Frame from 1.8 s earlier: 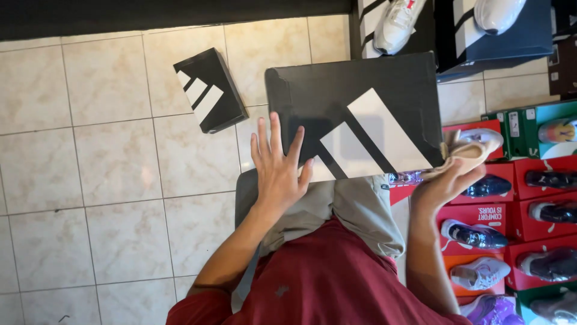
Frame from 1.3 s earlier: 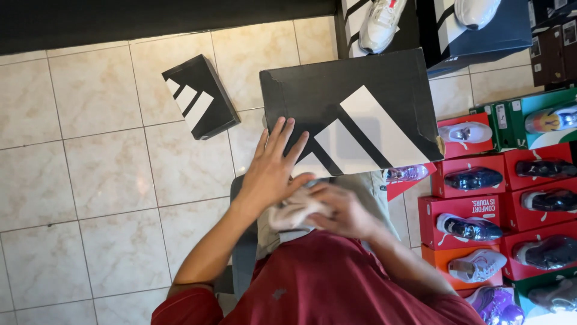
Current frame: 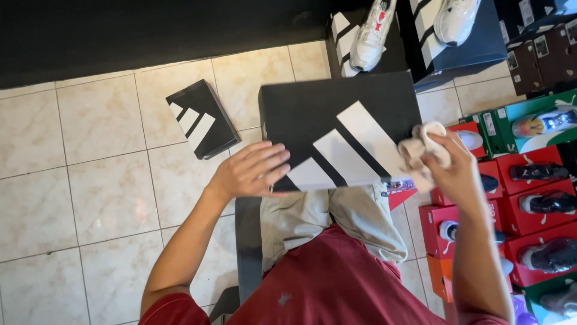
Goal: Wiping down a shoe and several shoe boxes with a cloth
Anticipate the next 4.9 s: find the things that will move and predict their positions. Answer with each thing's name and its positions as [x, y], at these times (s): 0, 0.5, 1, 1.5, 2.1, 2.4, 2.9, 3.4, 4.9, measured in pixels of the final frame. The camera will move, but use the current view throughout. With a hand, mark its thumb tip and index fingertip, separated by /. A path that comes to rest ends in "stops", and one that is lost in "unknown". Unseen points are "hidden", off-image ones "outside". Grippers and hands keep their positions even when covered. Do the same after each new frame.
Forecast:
black shoe box with white stripes: [341, 132] [335, 128] [313, 119] [321, 108] [318, 107] [319, 103] [315, 104] [324, 102] [322, 108]
beige cleaning cloth: [422, 152] [272, 109] [358, 29] [255, 111] [320, 3] [222, 19] [233, 71] [228, 12] [238, 79]
left hand: [290, 188]/[286, 163] [237, 55]/[247, 26] [195, 54]/[196, 19] [214, 52]/[212, 33] [226, 68]/[213, 43] [218, 73]/[221, 55] [210, 71]/[208, 53] [218, 76]/[222, 57] [206, 86]/[218, 61]
right hand: [432, 160]/[435, 137] [287, 109]/[294, 109] [381, 14]/[378, 9] [263, 116]/[253, 103] outside [231, 53]/[220, 28] [230, 103]/[222, 85] [236, 48]/[224, 33] [241, 106]/[227, 76]

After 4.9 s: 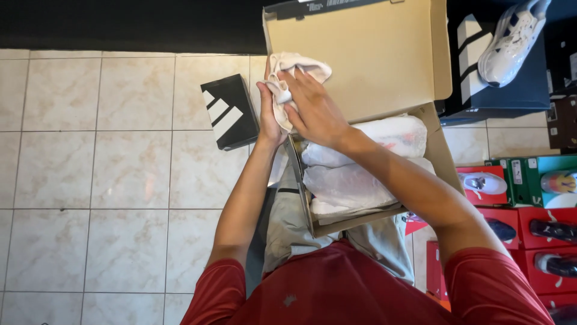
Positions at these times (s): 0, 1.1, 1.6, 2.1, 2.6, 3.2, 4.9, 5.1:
black shoe box with white stripes: [363, 122] [364, 120] [370, 122] [386, 155] [391, 156] [383, 161] hidden hidden
beige cleaning cloth: [290, 81] [381, 89] [329, 39] [548, 168] [317, 169] [426, 217] outside outside
left hand: [256, 83]/[271, 61] [285, 82]/[274, 56] [287, 88]/[278, 60] [263, 150]/[316, 142] [297, 142]/[293, 117] [315, 115]/[312, 98] unknown
right hand: [287, 107]/[280, 76] [381, 112]/[380, 89] [340, 55]/[335, 25] [530, 157]/[538, 155] [316, 181]/[304, 150] [431, 228]/[429, 216] outside outside

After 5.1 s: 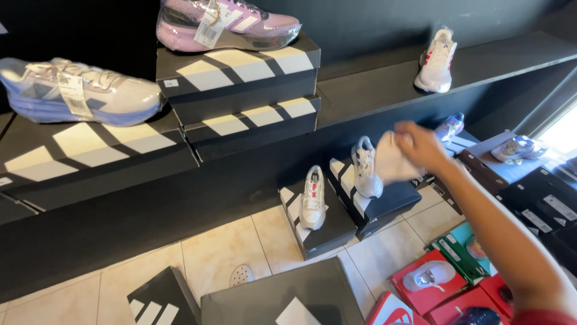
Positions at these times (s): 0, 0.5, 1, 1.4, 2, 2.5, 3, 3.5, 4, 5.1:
black shoe box with white stripes: hidden [322, 296] [442, 116] [413, 76] [398, 71] hidden hidden hidden hidden hidden
black shoe box with white stripes: [164, 301] [164, 301] [164, 301] [164, 301] [164, 301] [164, 301] [145, 318] outside outside outside
beige cleaning cloth: [394, 158] [414, 181] [445, 218] [395, 153] [377, 137] [445, 216] [422, 312] outside outside outside

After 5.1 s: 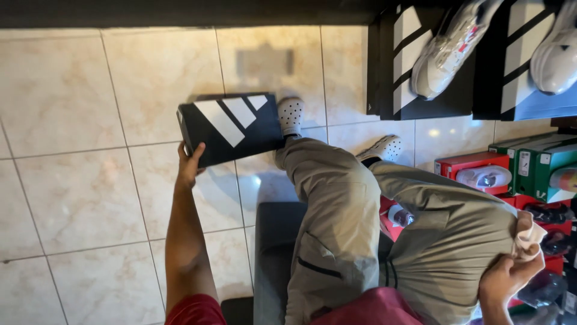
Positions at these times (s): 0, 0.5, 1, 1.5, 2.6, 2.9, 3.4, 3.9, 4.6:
black shoe box with white stripes: [230, 127] [304, 192] outside outside outside outside outside outside outside
beige cleaning cloth: [527, 237] [471, 233] outside [418, 256] [407, 239] [441, 251] outside [510, 253] [431, 247]
left hand: [199, 145]/[185, 140] [187, 163]/[191, 157] [369, 288]/[337, 235] [363, 297]/[348, 241] [337, 299]/[331, 247] [357, 313]/[346, 263] outside/[370, 264] [368, 324]/[369, 260] [352, 293]/[348, 239]
right hand: [509, 260]/[534, 245] [479, 249]/[475, 248] outside [411, 279]/[416, 256] [375, 282]/[398, 239] [428, 293]/[443, 243] outside [494, 289]/[510, 258] [430, 265]/[437, 251]

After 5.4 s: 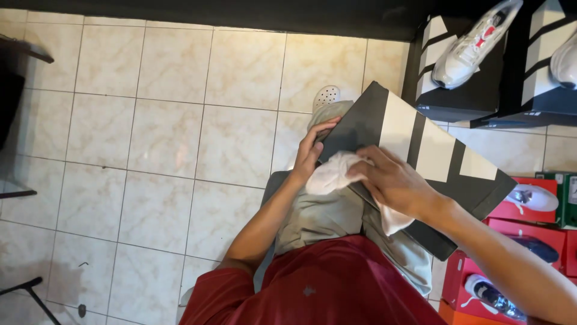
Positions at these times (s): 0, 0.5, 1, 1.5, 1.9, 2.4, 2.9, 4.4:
black shoe box with white stripes: [415, 167] [432, 163] [435, 154] [435, 154] [435, 154] [435, 154] [425, 149] [431, 147]
beige cleaning cloth: [344, 178] [384, 156] [393, 159] [370, 150] [366, 155] [435, 175] [413, 147] [375, 103]
left hand: [322, 141]/[335, 122] [344, 147]/[361, 133] [367, 145]/[372, 138] [326, 138]/[332, 126] [306, 146]/[315, 135] [319, 143]/[346, 143] [338, 110]/[352, 91] [304, 128]/[318, 100]
right hand: [358, 183]/[353, 174] [386, 172]/[387, 165] [511, 187]/[509, 182] [495, 215]/[507, 196] [473, 216]/[476, 205] outside [400, 167]/[407, 136] [355, 110]/[359, 78]

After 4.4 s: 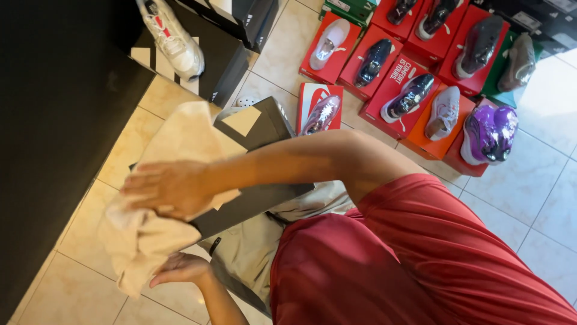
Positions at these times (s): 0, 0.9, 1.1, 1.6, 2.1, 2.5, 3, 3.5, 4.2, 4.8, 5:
black shoe box with white stripes: [225, 169] [217, 186] [221, 192] [227, 179] [208, 203] [220, 190] [202, 202] [200, 196] [181, 239] [179, 236] [184, 234]
beige cleaning cloth: [167, 194] [205, 213] [210, 225] [204, 206] [262, 174] [212, 235] [263, 160] [266, 182] [254, 192] [239, 162] [262, 170]
left hand: [153, 286]/[139, 248] [146, 251]/[143, 221] [145, 253]/[144, 225] [157, 250]/[157, 228] [143, 270]/[138, 240] [153, 261]/[149, 232] [135, 253]/[134, 233] [146, 149]/[124, 143] [112, 202]/[99, 202] [106, 207]/[96, 208] [114, 199]/[103, 197]
right hand: [165, 217]/[130, 207] [197, 235]/[185, 215] [187, 248]/[147, 242] [169, 230]/[127, 212] [217, 180]/[185, 146] [218, 254]/[183, 249] [205, 147]/[223, 140] [252, 172]/[244, 149] [250, 193]/[235, 184] [253, 167]/[243, 162] [263, 180]/[255, 175]

